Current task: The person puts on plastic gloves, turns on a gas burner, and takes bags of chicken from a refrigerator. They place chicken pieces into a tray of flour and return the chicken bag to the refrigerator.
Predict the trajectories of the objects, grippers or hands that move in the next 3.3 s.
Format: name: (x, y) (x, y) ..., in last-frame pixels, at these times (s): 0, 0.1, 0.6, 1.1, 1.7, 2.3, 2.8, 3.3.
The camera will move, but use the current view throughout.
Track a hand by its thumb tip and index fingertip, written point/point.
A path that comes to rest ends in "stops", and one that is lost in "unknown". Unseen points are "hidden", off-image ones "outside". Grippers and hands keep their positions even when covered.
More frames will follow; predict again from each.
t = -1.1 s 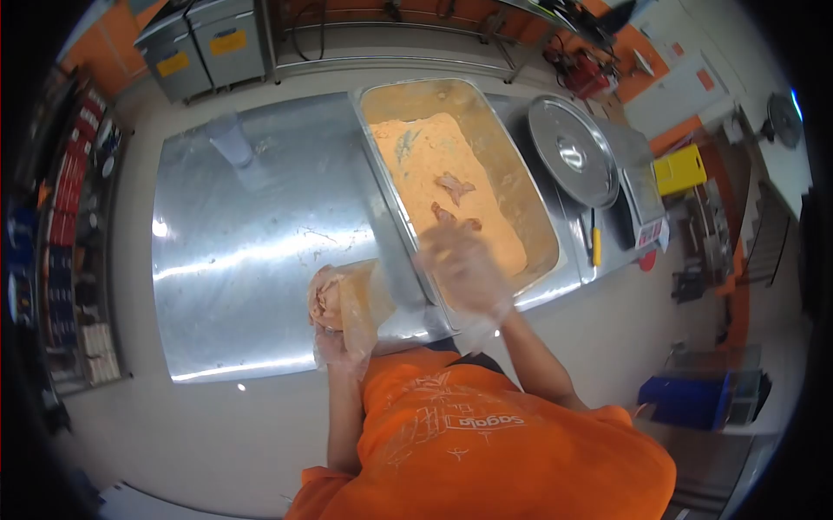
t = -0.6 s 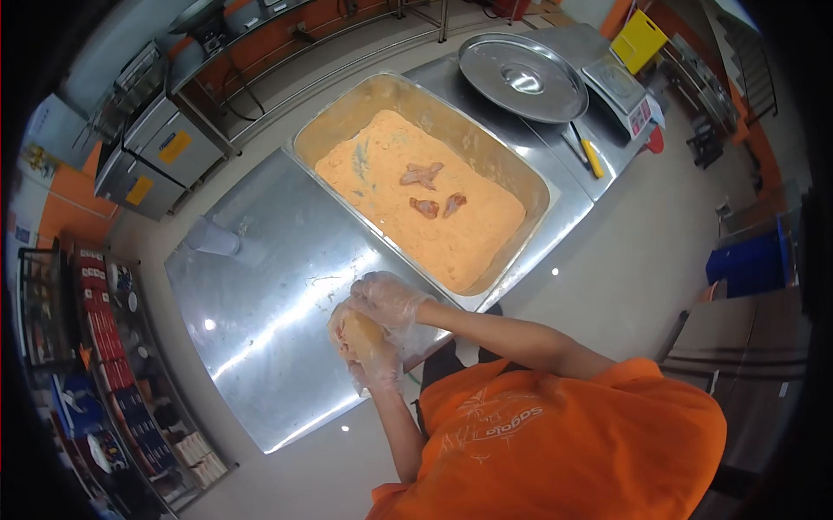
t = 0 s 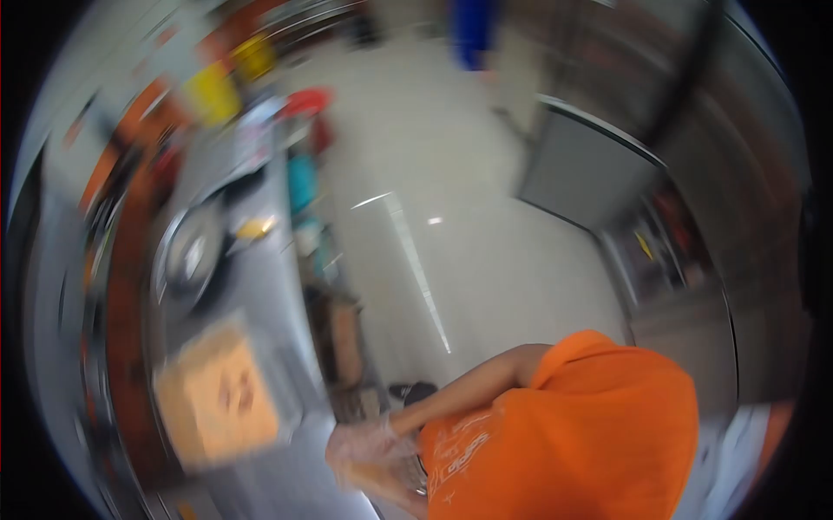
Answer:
clear plastic bag of raw chicken: (370, 473) (411, 450) (649, 266) (689, 257) hidden hidden (700, 271) (700, 271)
left hand: (350, 419)/(342, 409) (398, 378)/(392, 368) (640, 264)/(639, 264) (684, 258)/(686, 263) (673, 260)/(675, 258) (677, 253)/(680, 253) (662, 260)/(667, 261) (634, 253)/(640, 256)
right hand: (355, 463)/(342, 464) (401, 440)/(386, 437) (651, 274)/(650, 267) (690, 263)/(693, 262) (692, 257)/(692, 257) (673, 252)/(677, 255) (538, 377)/(531, 380) (492, 350)/(485, 355)

